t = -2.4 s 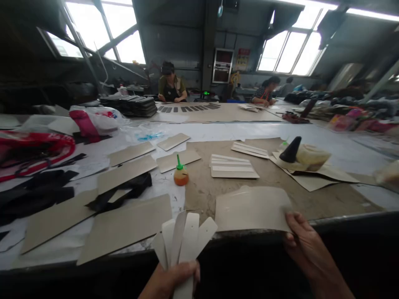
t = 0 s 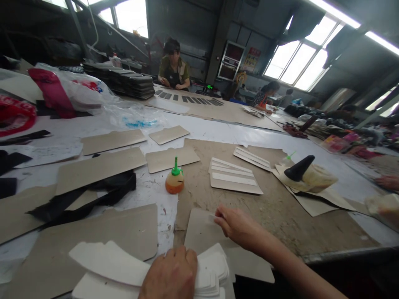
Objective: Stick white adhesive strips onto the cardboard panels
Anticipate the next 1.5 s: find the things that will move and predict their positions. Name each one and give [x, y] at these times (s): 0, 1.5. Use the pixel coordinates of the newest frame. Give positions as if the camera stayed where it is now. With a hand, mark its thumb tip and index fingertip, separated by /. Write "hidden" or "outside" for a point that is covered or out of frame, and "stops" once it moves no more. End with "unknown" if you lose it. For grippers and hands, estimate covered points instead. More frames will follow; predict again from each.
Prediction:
right hand: [218, 220]/[217, 223] [200, 211]/[202, 213]

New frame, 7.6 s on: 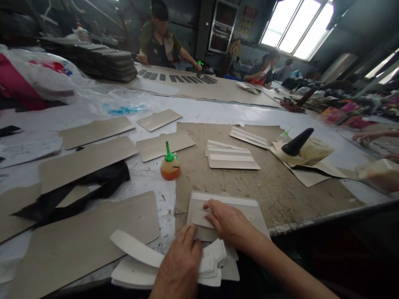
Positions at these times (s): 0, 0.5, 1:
bunch of white adhesive strips: [167, 264] [170, 255] [174, 252]
left hand: [186, 257]/[200, 241] [191, 242]/[201, 240] [192, 241]/[202, 234]

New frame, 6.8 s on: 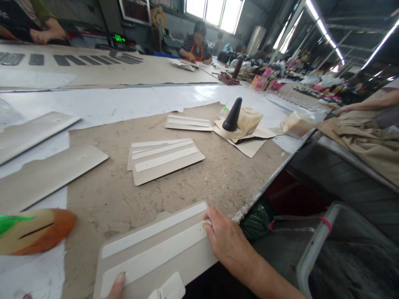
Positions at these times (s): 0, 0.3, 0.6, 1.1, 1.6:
grey cardboard panel: [156, 253] [163, 257] [161, 260] [159, 259] hidden
wide white adhesive strip: [157, 255] [159, 258] [152, 268] [154, 273] hidden
right hand: [208, 224]/[205, 224] [209, 227]/[204, 218] [193, 276]/[179, 251] [224, 256]/[226, 259] unknown

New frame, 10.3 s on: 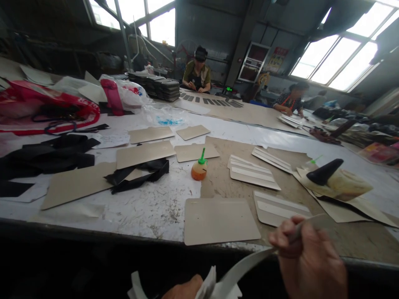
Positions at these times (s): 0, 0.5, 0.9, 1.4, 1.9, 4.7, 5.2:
bunch of white adhesive strips: hidden hidden hidden [168, 234] [172, 221] hidden hidden
grey cardboard panel: [221, 220] [221, 221] [222, 221] [222, 222] [219, 219] [224, 215] [226, 214]
narrow white adhesive strip: [268, 252] [278, 221] [312, 241] [268, 217] [219, 209] [214, 206] [216, 207]
right hand: [295, 220]/[287, 224] [273, 222]/[273, 216] [279, 224]/[276, 221] [258, 212]/[253, 216] [204, 205]/[204, 210] [244, 205]/[246, 209] [244, 205]/[253, 206]

